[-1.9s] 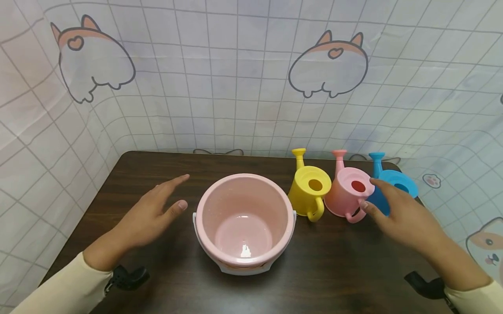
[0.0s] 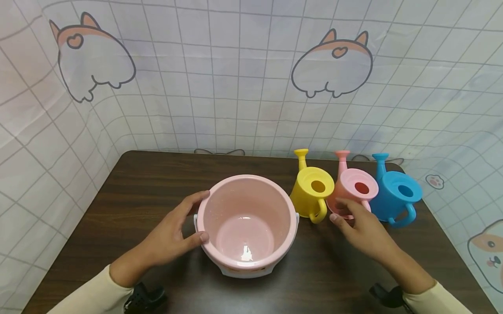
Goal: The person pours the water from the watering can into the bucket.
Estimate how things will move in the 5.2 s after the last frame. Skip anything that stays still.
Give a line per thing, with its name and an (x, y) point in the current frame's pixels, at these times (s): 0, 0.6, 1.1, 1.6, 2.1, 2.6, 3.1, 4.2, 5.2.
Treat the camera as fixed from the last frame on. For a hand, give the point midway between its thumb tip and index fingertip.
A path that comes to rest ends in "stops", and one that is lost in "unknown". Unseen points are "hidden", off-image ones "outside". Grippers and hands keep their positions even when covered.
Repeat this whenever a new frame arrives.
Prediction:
yellow watering can: (312, 192) (312, 192) (312, 192) (312, 192) (312, 191) (313, 186) (323, 179) (339, 176) (334, 186)
right hand: (328, 205) (319, 208) (314, 211) (312, 211) (318, 207) (324, 199) (341, 193) (365, 185) (363, 189)

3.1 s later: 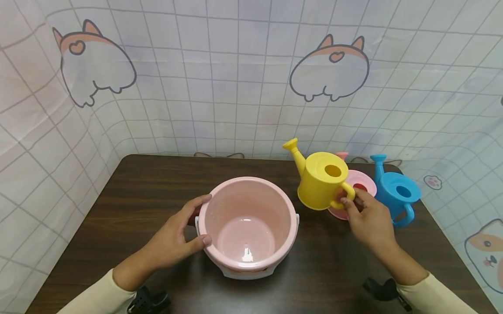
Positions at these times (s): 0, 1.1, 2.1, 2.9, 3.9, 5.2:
yellow watering can: (322, 181) (338, 178) (333, 187) (324, 195) (320, 196) (318, 197)
right hand: (340, 194) (363, 186) (361, 190) (355, 189) (351, 182) (348, 179)

